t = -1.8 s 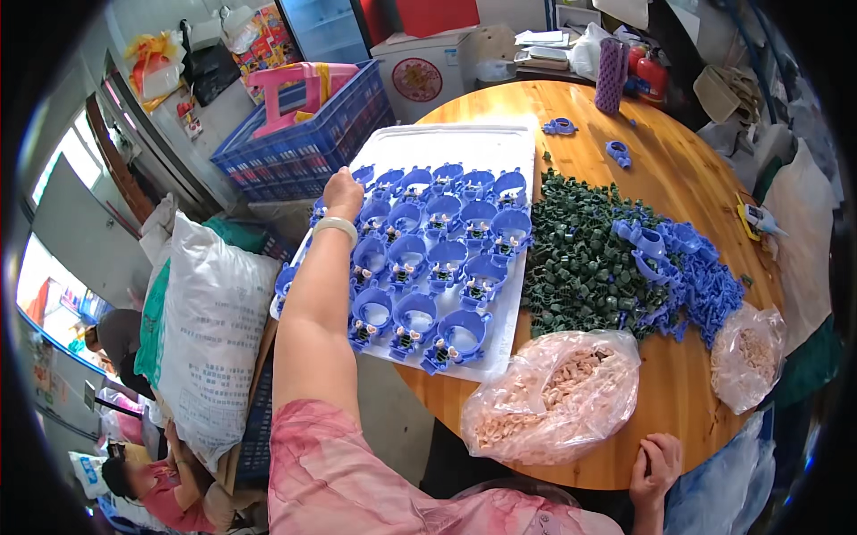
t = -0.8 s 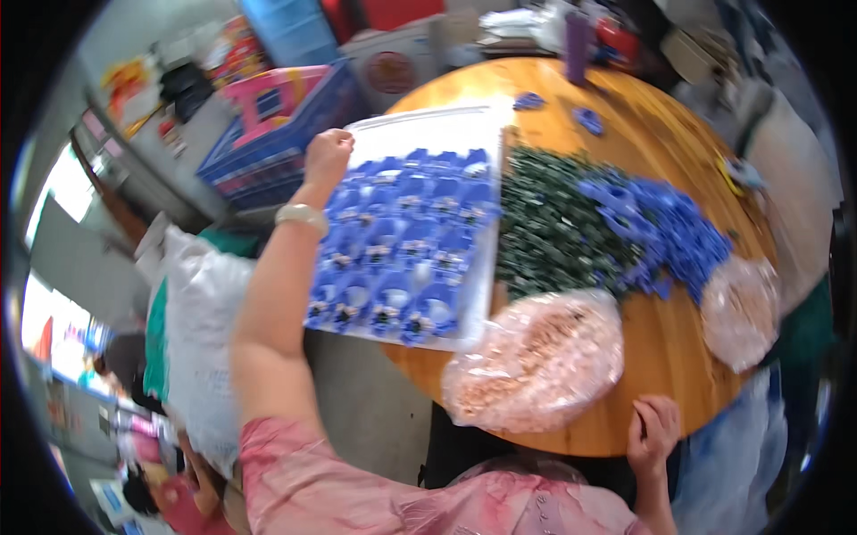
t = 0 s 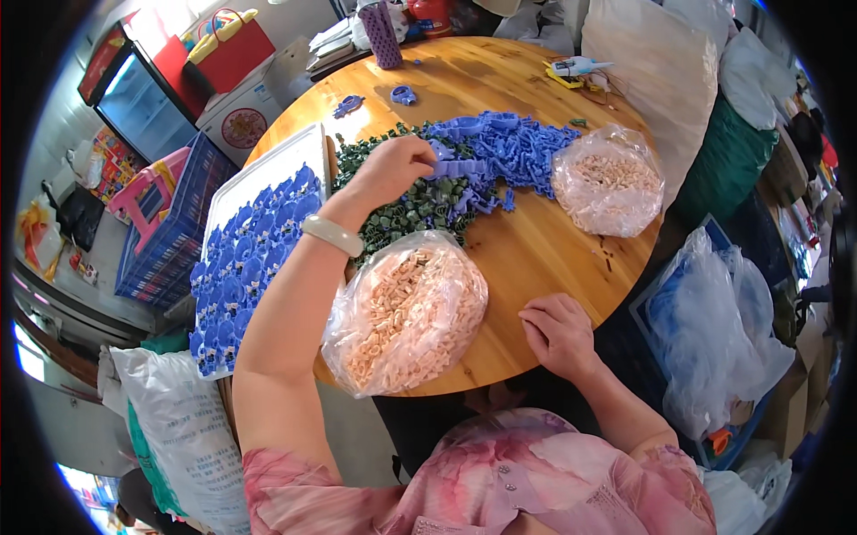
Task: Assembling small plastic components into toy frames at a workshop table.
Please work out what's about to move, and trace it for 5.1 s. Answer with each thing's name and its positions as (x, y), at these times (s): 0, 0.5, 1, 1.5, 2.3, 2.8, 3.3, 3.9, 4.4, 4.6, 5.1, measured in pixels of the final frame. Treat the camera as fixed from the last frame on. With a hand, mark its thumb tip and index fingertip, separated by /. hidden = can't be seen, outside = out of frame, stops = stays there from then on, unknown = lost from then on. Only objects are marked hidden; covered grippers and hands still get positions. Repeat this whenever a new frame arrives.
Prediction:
blue ring-shaped toy frame: (439, 151) (508, 261) (501, 278) (512, 304) (501, 303) (495, 307) (495, 309) (496, 312) (496, 309) (495, 306) (505, 300)
blue ring-shaped toy frame: (463, 170) (509, 232) stops
small dark green plastic cap: hidden hidden (552, 216) (553, 233) (554, 263) (504, 334) (505, 332) (506, 336) (502, 338) (494, 341) (476, 348)
left hand: (429, 172)/(429, 165) (489, 280)/(500, 271) (509, 303)/(502, 272) (509, 324)/(506, 289) (497, 325)/(498, 288) (499, 333)/(498, 291) (504, 337)/(497, 292) (502, 342)/(498, 295) (493, 332)/(496, 293) (489, 330)/(497, 293) (497, 322)/(503, 291)
right hand: (532, 321)/(529, 316) (529, 265)/(521, 254) (525, 303)/(525, 278) (551, 207)/(555, 203) (562, 263)/(566, 260) (519, 337)/(526, 329) (522, 342)/(524, 335) (521, 342)/(518, 335) (525, 348)/(518, 335) (518, 347)/(512, 337) (514, 337)/(508, 328)

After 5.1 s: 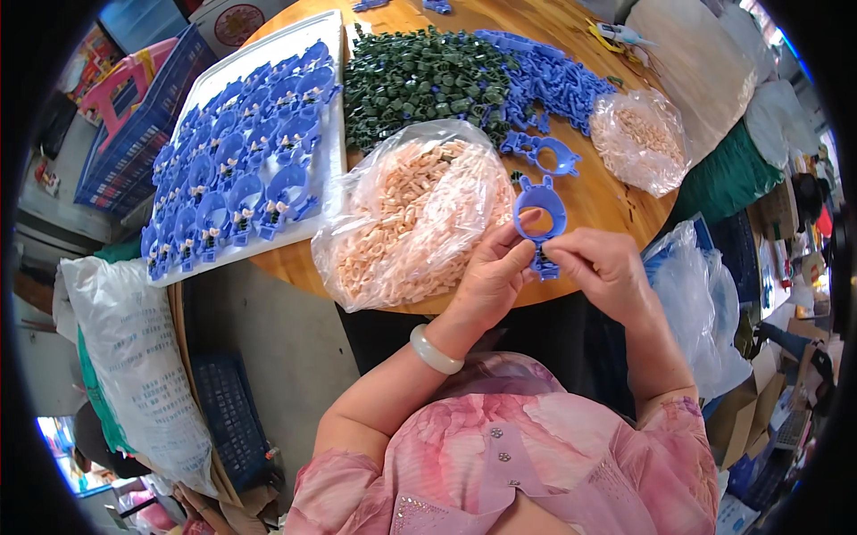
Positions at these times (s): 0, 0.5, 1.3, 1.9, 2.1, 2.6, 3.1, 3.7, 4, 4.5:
blue ring-shaped toy frame: (540, 221) (535, 194) (531, 222) (527, 234) (527, 237) (528, 239) (531, 246) (526, 237) stops
tiny pale pink plastic piece: hidden hidden (551, 242) (539, 254) (538, 258) (537, 262) (537, 269) (536, 265) (529, 259) (528, 264)
left hand: (527, 242)/(535, 212) (529, 237)/(529, 210) (533, 252)/(531, 206) (535, 269)/(527, 214) (536, 275)/(526, 215) (537, 277)/(524, 215) (539, 285)/(525, 221) (534, 271)/(526, 217) (526, 264)/(534, 222) (525, 267)/(533, 228)
right hand: (554, 259)/(548, 248) (413, 214)/(407, 206) (570, 241)/(562, 235) (554, 264)/(552, 248) (550, 266)/(549, 254) (553, 272)/(553, 261) (552, 277)/(554, 270) (549, 268)/(549, 260) (635, 143)/(633, 134) (624, 137)/(621, 133)

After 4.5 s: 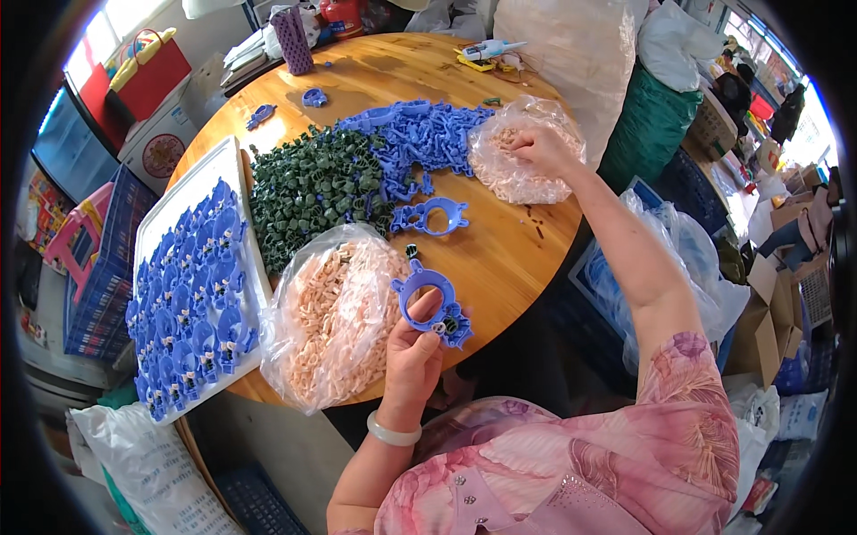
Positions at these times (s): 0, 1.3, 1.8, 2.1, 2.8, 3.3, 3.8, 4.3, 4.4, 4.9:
blue ring-shaped toy frame: (430, 304) (429, 308) (434, 311) (432, 306) (466, 302) (469, 294) (464, 306) (469, 304) stops
small dark green plastic cap: (451, 325) (447, 321) (455, 324) (460, 326) (469, 330) (459, 324) (449, 319) stops
tiny pale pink plastic piece: (441, 328) (443, 326) (449, 328) (447, 326) (457, 322) hidden hidden hidden hidden hidden
tiny pale pink plastic piece: hidden (446, 307) (451, 308) (450, 311) (480, 318) hidden hidden hidden hidden hidden
left hand: (435, 334)/(437, 292) (447, 336)/(424, 286) (451, 338)/(426, 291) (447, 336)/(426, 288) (446, 340)/(431, 310) (475, 355)/(488, 326) (437, 322)/(434, 298) (437, 315)/(440, 295) stops
right hand: (515, 155)/(511, 152) (461, 313)/(444, 296) (462, 312)/(463, 306) (460, 316)/(464, 307) (463, 270)/(460, 262) (466, 275)/(466, 268) (471, 293)/(472, 287) (478, 292)/(482, 284) (480, 281)/(483, 272) (418, 191)/(415, 180)

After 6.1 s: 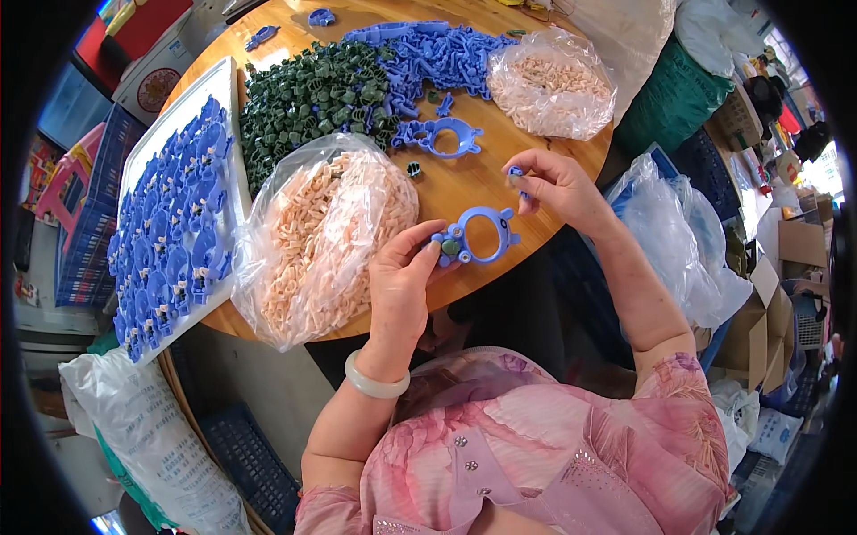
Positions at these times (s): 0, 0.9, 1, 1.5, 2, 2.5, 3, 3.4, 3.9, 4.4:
small blue plastic limb: (518, 179) (497, 185) (486, 190) (464, 227) (465, 223) (466, 229) (471, 233) (473, 231) (481, 227) (476, 222)
right hand: (517, 182)/(503, 169) (502, 197)/(477, 180) (499, 200)/(475, 185) (477, 232)/(465, 221) (477, 228)/(465, 212) (483, 233)/(464, 218) (488, 235)/(469, 219) (487, 235)/(479, 223) (483, 199)/(471, 188) (459, 105)/(455, 100)

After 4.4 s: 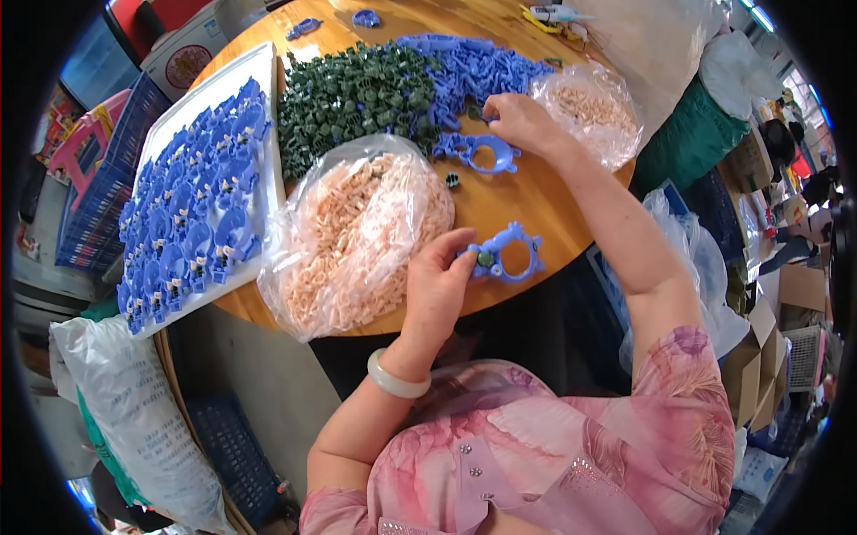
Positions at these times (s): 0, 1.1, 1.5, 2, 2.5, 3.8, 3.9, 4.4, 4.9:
blue ring-shaped toy frame: (506, 255) (503, 254) (501, 243) (498, 241) (501, 244) (502, 242) (500, 241) (502, 238) (508, 215)
small blue plastic limb: (503, 237) (497, 236) (495, 228) (494, 227) (498, 228) (501, 228) (499, 227) (502, 219) hidden
small blue plastic limb: (487, 118) (546, 191) (506, 266) (501, 261) (503, 265) (500, 263) (499, 262) (510, 264) (518, 243)
left hand: (472, 252)/(475, 233) (468, 249)/(471, 231) (467, 245)/(468, 226) (467, 243)/(466, 224) (472, 244)/(470, 225) (472, 240)/(471, 222) (470, 241)/(469, 222) (469, 244)/(469, 211) (471, 238)/(475, 203)
right hand: (494, 124)/(490, 118) (553, 204)/(545, 192) (517, 278)/(509, 268) (513, 273)/(512, 256) (516, 274)/(510, 255) (513, 271)/(508, 256) (512, 272)/(509, 257) (532, 245)/(533, 211) (530, 218)/(540, 192)

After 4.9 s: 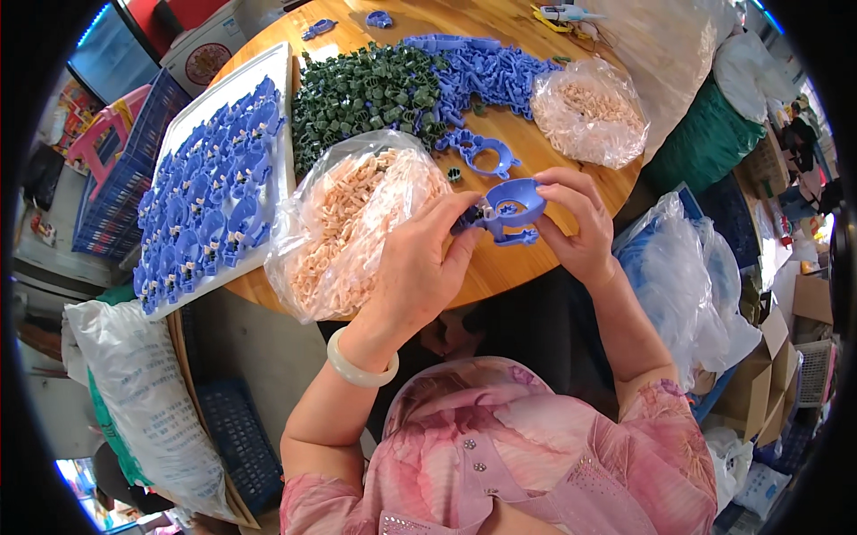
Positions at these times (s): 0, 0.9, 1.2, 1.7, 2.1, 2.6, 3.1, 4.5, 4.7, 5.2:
blue ring-shaped toy frame: (506, 210) (144, 151) (167, 129) (277, 147) (375, 178) (374, 188) (379, 203) (481, 225) (482, 229) (481, 268)
small dark green plastic cap: hidden hidden hidden (262, 183) (355, 204) (352, 209) hidden (442, 244) (446, 257) (459, 300)
tiny pale pink plastic piece: hidden hidden hidden hidden hidden hidden hidden (450, 223) (452, 226) (452, 282)
tiny pale pink plastic piece: hidden hidden hidden hidden hidden hidden hidden hidden (468, 259) (481, 299)
small blue plastic limb: (514, 237) hidden hidden (298, 172) (394, 207) (387, 219) (388, 236) hidden hidden hidden
left hand: (469, 231)/(473, 197) (143, 164)/(131, 159) (158, 148)/(157, 142) (236, 171)/(260, 159) (324, 187)/(357, 184) (330, 204)/(349, 191) (354, 234)/(349, 210) (450, 276)/(469, 246) (441, 269)/(452, 228) (442, 246)/(477, 221)
right hand: (531, 215)/(537, 187) (517, 239)/(510, 223) (517, 234)/(510, 225) (488, 169)/(479, 154) (395, 162)/(399, 146) (396, 170)/(402, 166) (408, 203)/(398, 170) (521, 235)/(514, 222) (523, 235)/(516, 222) (508, 259)/(505, 243)

